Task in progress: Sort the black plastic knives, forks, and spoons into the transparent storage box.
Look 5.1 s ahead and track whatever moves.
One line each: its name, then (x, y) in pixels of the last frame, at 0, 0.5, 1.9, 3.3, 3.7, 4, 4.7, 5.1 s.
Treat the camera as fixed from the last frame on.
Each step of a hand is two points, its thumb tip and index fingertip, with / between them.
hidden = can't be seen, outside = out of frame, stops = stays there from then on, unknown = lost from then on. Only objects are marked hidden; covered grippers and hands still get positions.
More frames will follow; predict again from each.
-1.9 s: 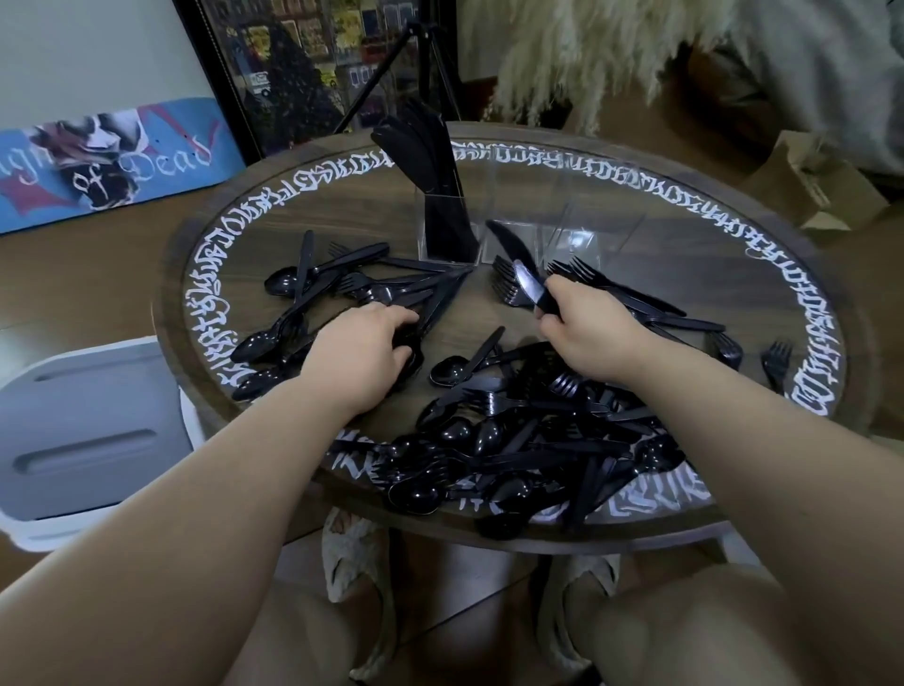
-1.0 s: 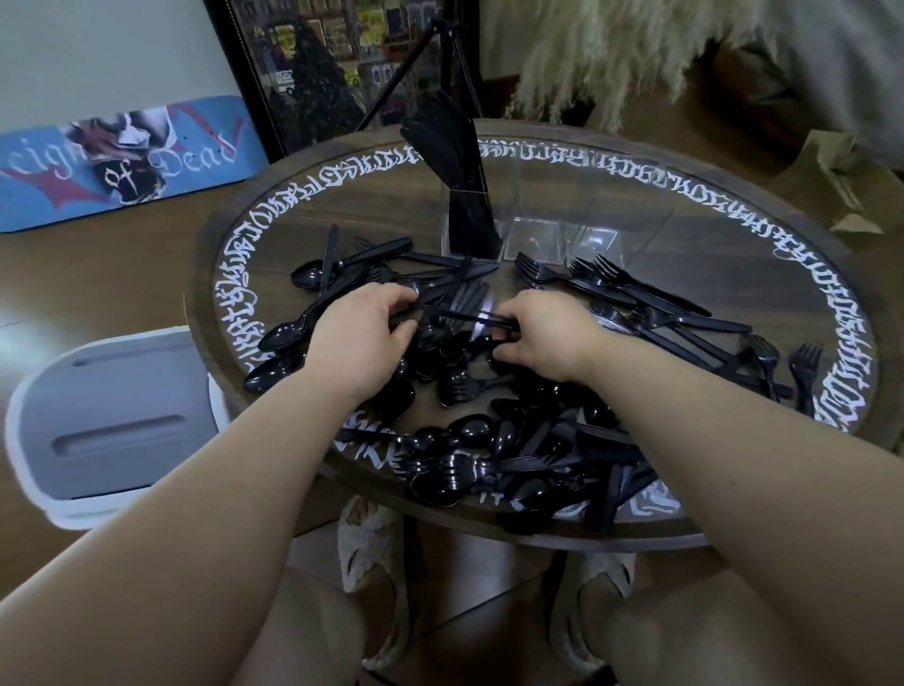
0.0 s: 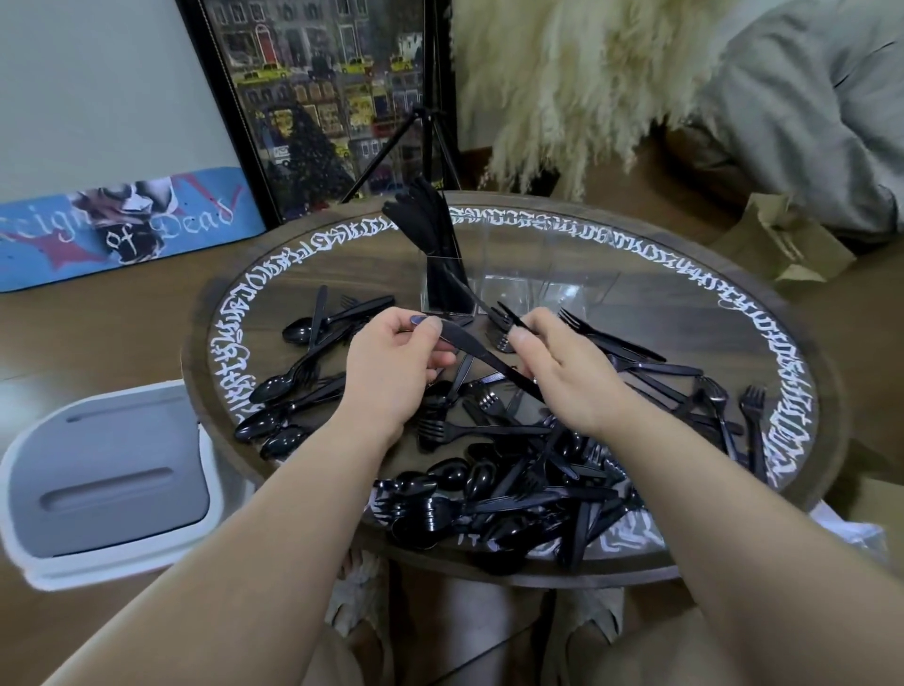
black plastic knife: (490, 310) (486, 335) (502, 333) (407, 227) (412, 221) (420, 251) hidden hidden
black plastic knife: (480, 351) (482, 351) (479, 356) (400, 226) (406, 218) (418, 251) hidden hidden
left hand: (432, 319)/(436, 326) (438, 316)/(442, 319) (428, 311)/(442, 315) (360, 195)/(375, 195) (368, 168)/(380, 172) (406, 203)/(405, 204) (344, 331)/(345, 300) (299, 419)/(332, 403)
right hand: (511, 328)/(514, 352) (511, 348)/(511, 349) (515, 327)/(503, 322) (468, 262)/(454, 244) (460, 247)/(452, 248) (465, 267)/(448, 260) (448, 334)/(423, 320) (432, 386)/(394, 375)

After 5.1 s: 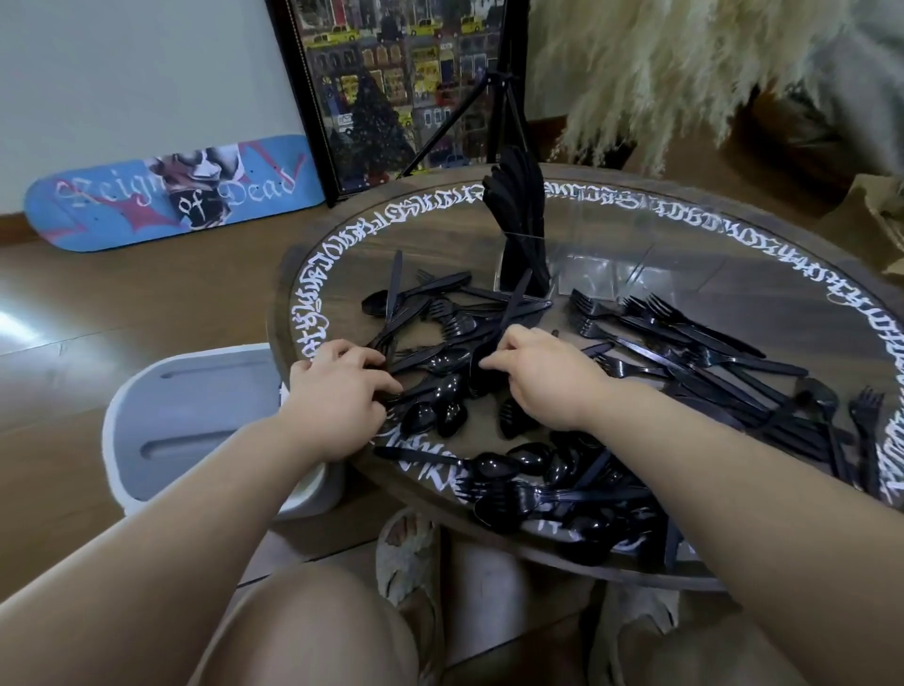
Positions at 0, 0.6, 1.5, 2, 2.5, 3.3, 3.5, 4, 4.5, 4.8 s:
black plastic spoon: (487, 379) (494, 348) (478, 347) (494, 352) hidden hidden hidden hidden hidden hidden
left hand: (380, 392)/(410, 378) (377, 366)/(378, 321) (429, 377)/(404, 324) (436, 385)/(397, 317) (538, 407)/(538, 360) (542, 386)/(525, 330) (599, 389)/(594, 336) (641, 378)/(630, 337) (637, 373)/(626, 333) (707, 414)/(705, 376)
right hand: (513, 368)/(472, 354) (528, 354)/(494, 327) (448, 370)/(432, 340) (499, 358)/(483, 336) (651, 374)/(618, 353) (636, 364)/(623, 344) (670, 359)/(651, 331) (737, 371)/(724, 344) (721, 400)/(724, 380) (715, 408)/(719, 377)

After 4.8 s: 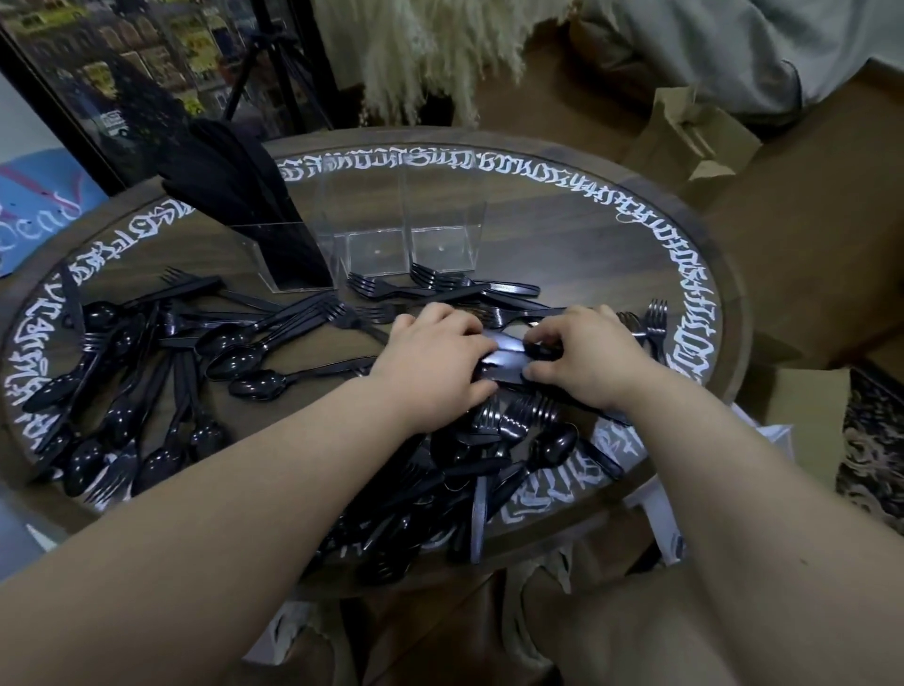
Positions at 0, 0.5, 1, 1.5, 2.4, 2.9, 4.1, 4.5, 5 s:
bunch of black plastic knives: (517, 355) (522, 346) (517, 348) (491, 331) (382, 320) (381, 293) (350, 301) (354, 289) (348, 293)
left hand: (504, 373)/(503, 332) (496, 360)/(485, 306) (477, 351)/(476, 328) (414, 329)/(402, 267) (351, 302)/(355, 299) (304, 288)/(303, 269) (296, 269)/(316, 267) (301, 272)/(316, 282) (280, 288)/(296, 272)
right hand: (515, 362)/(521, 328) (549, 370)/(553, 317) (536, 358)/(539, 319) (507, 340)/(502, 322) (414, 339)/(416, 356) (409, 318)/(415, 337) (389, 315)/(393, 353) (393, 302)/(399, 323) (391, 295)/(387, 333)

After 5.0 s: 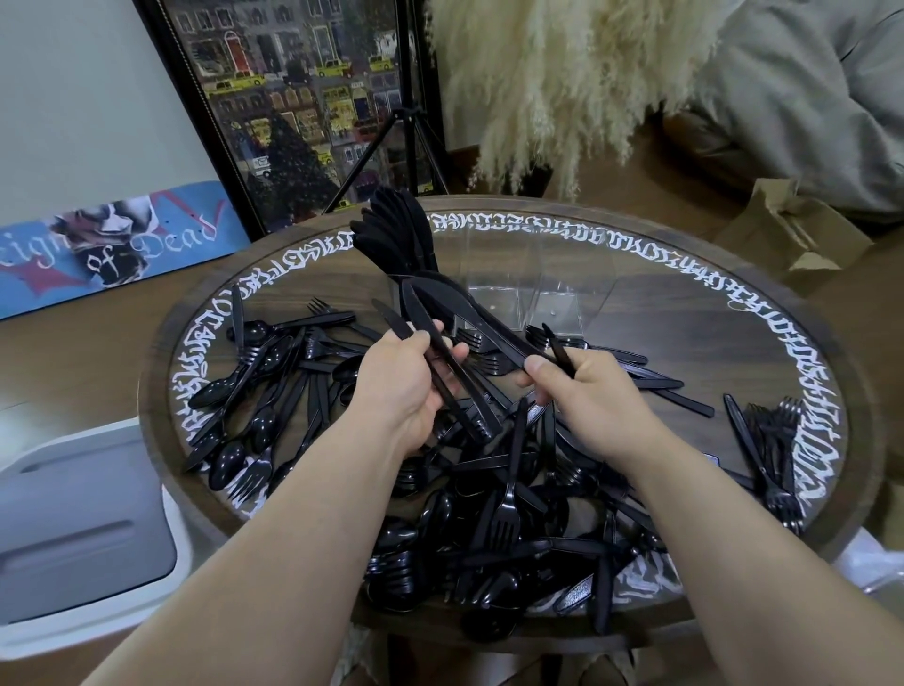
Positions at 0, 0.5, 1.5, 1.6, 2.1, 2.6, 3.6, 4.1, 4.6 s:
bunch of black plastic knives: (480, 347) (482, 337) (481, 366) (482, 364) (475, 361) (470, 349) (435, 358) (470, 350) (472, 364)
black plastic knife: hidden hidden (531, 325) (517, 307) (496, 333) (492, 334) (493, 325) (510, 335) (510, 326)
left hand: (422, 334)/(442, 322) (433, 323)/(432, 318) (462, 316)/(442, 332) (467, 321)/(442, 338) (473, 332)/(463, 346) (462, 332)/(445, 337) (422, 295)/(446, 312) (461, 312)/(490, 308) (447, 319)/(457, 316)
right hand: (526, 355)/(522, 391) (526, 355)/(521, 391) (548, 324)/(537, 345) (528, 309)/(514, 320) (513, 346)/(476, 301) (504, 336)/(483, 333) (502, 340)/(487, 319) (487, 353)/(482, 355) (495, 332)/(513, 362)

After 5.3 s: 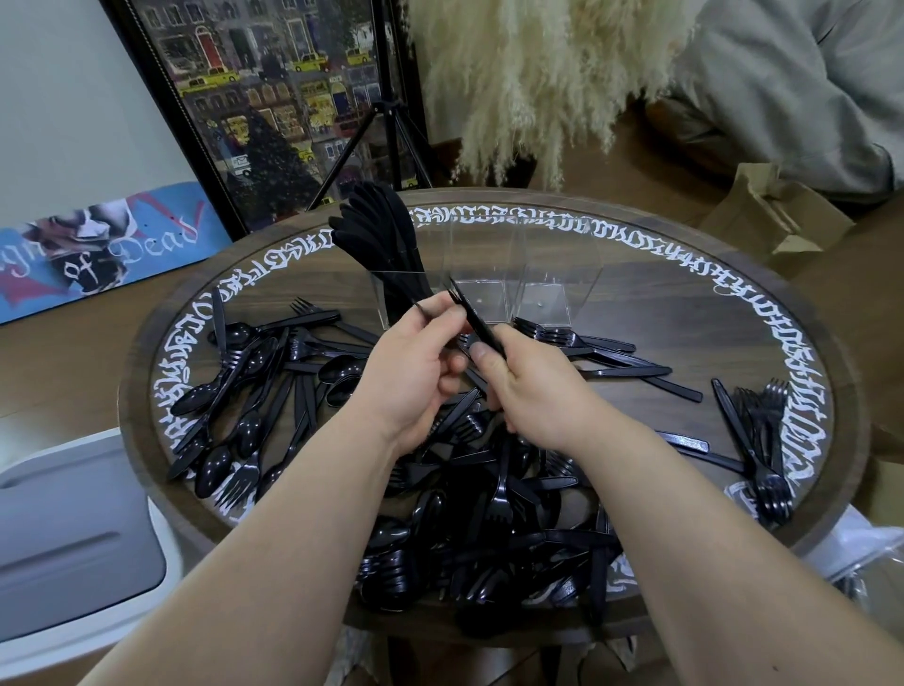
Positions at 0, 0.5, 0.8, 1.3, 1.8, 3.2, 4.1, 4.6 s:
bunch of black plastic knives: (469, 347) (470, 344) (473, 339) (459, 330) (460, 330) (370, 242) hidden hidden
left hand: (465, 307)/(473, 304) (462, 314)/(459, 300) (448, 309)/(462, 300) (413, 293)/(415, 280) (429, 302)/(430, 299) (346, 204)/(348, 198) (380, 243)/(377, 230) (381, 256)/(385, 236)
right hand: (469, 342)/(473, 356) (472, 346)/(470, 365) (468, 347)/(456, 319) (481, 340)/(485, 367) (479, 339)/(473, 348) (435, 288)/(423, 266) (400, 224)/(384, 214) (404, 246)/(394, 230)

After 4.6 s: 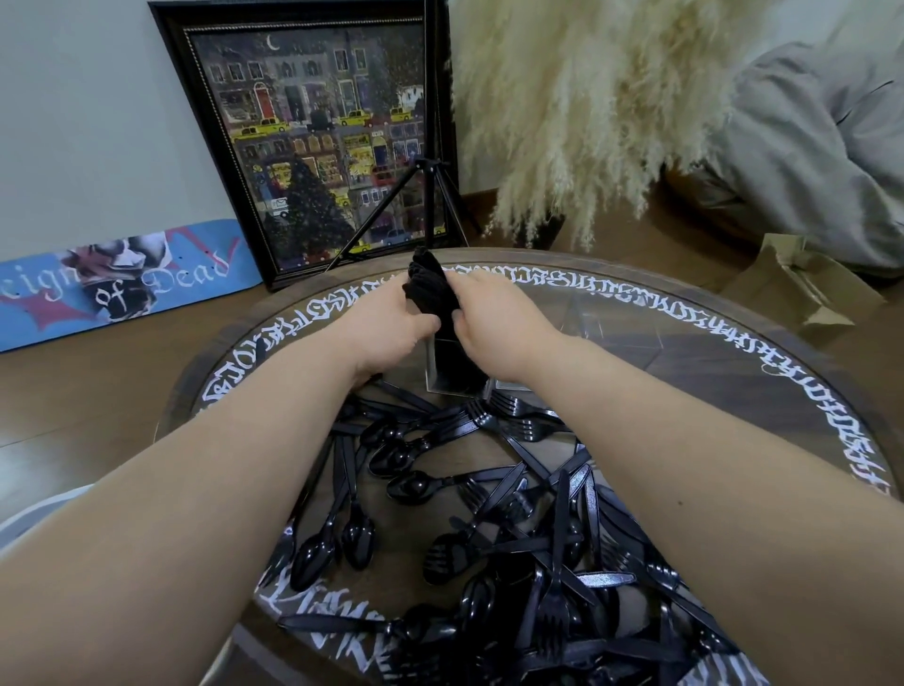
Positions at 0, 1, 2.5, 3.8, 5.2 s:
few black plastic knives: hidden (660, 525) (690, 532) (654, 493) (553, 450)
left hand: (437, 322)/(441, 302) (586, 523)/(572, 446) (631, 523)/(621, 496) (599, 477)/(582, 430) (539, 441)/(558, 437)
right hand: (460, 314)/(449, 296) (673, 505)/(655, 458) (696, 548)/(704, 519) (706, 529)/(692, 512) (564, 483)/(554, 482)

